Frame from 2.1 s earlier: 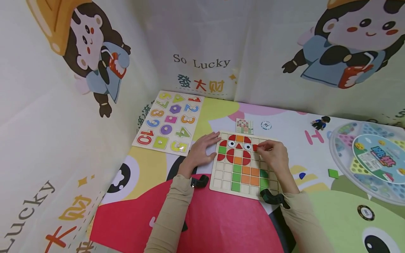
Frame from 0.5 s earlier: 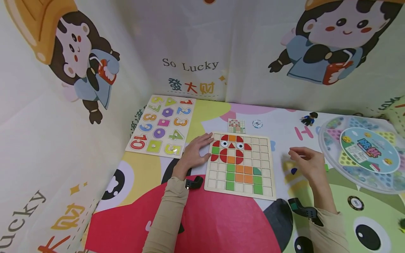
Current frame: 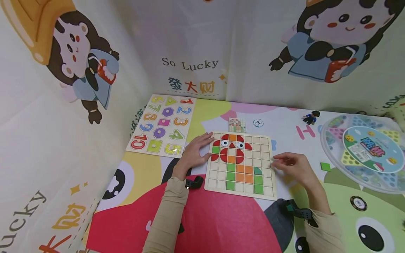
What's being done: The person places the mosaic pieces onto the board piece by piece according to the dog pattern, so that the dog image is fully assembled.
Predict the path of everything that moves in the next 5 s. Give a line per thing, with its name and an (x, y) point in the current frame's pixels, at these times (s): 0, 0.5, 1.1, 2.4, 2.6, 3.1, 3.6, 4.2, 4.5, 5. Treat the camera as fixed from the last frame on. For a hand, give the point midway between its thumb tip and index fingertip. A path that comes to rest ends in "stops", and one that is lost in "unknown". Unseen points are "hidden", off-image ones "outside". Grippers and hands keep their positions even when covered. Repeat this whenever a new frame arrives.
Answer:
green square mosaic piece: (325, 167) (325, 167) (325, 167) hidden hidden (325, 165) (309, 162) stops
right hand: (275, 162) (264, 167) (268, 162) (316, 154) (322, 157) (325, 171) (312, 167) stops

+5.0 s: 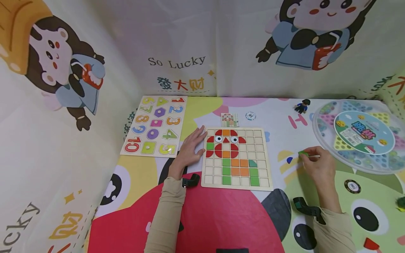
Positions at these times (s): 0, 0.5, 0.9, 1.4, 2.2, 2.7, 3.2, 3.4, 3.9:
green square mosaic piece: (303, 153) (285, 153) (272, 154) (269, 148) (268, 146) (266, 146) (266, 146) (259, 141) (240, 148)
small blue semicircle mosaic piece: (290, 160) (285, 161) (273, 162) stops
right hand: (306, 155) (290, 152) (275, 154) (272, 148) (272, 146) (270, 145) (270, 144) (262, 141) (243, 146)

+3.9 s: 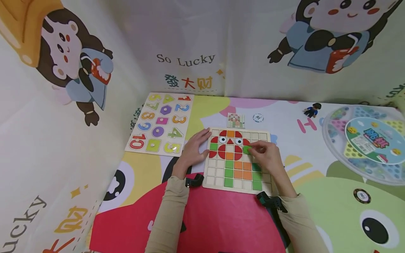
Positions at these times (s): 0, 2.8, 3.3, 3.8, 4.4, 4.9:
red quarter-circle mosaic piece: (377, 252) hidden hidden (348, 205) (269, 146) (250, 156)

